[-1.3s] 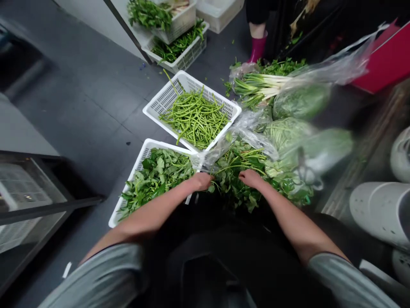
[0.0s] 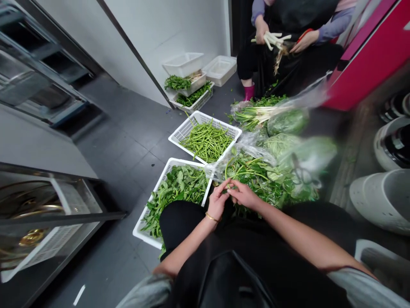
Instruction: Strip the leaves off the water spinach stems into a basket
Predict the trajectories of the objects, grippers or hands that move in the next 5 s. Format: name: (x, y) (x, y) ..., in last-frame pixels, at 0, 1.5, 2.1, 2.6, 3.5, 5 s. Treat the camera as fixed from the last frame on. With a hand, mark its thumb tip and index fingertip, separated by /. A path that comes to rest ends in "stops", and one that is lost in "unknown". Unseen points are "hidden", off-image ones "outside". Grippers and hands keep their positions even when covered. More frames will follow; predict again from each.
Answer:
bunch of water spinach: (253, 181) (253, 181) (253, 186) (258, 193) (265, 196) (249, 198)
left hand: (231, 191)/(228, 180) (214, 160)/(215, 161) (247, 179)/(243, 174) (259, 196)/(260, 191) (255, 179)/(244, 166) (238, 188)/(233, 166)
right hand: (227, 191)/(224, 188) (233, 177)/(235, 185) (254, 181)/(256, 181) (261, 185)/(262, 187) (260, 192)/(261, 194) (247, 186)/(244, 181)

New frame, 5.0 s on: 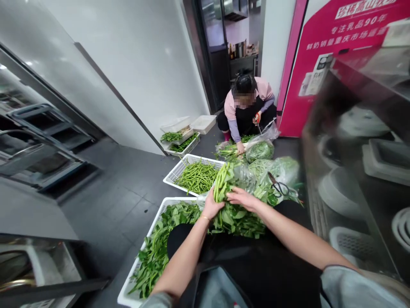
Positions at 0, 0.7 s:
left hand: (225, 202)/(219, 186) (210, 207)/(213, 193)
right hand: (228, 194)/(227, 192) (235, 190)/(237, 190)

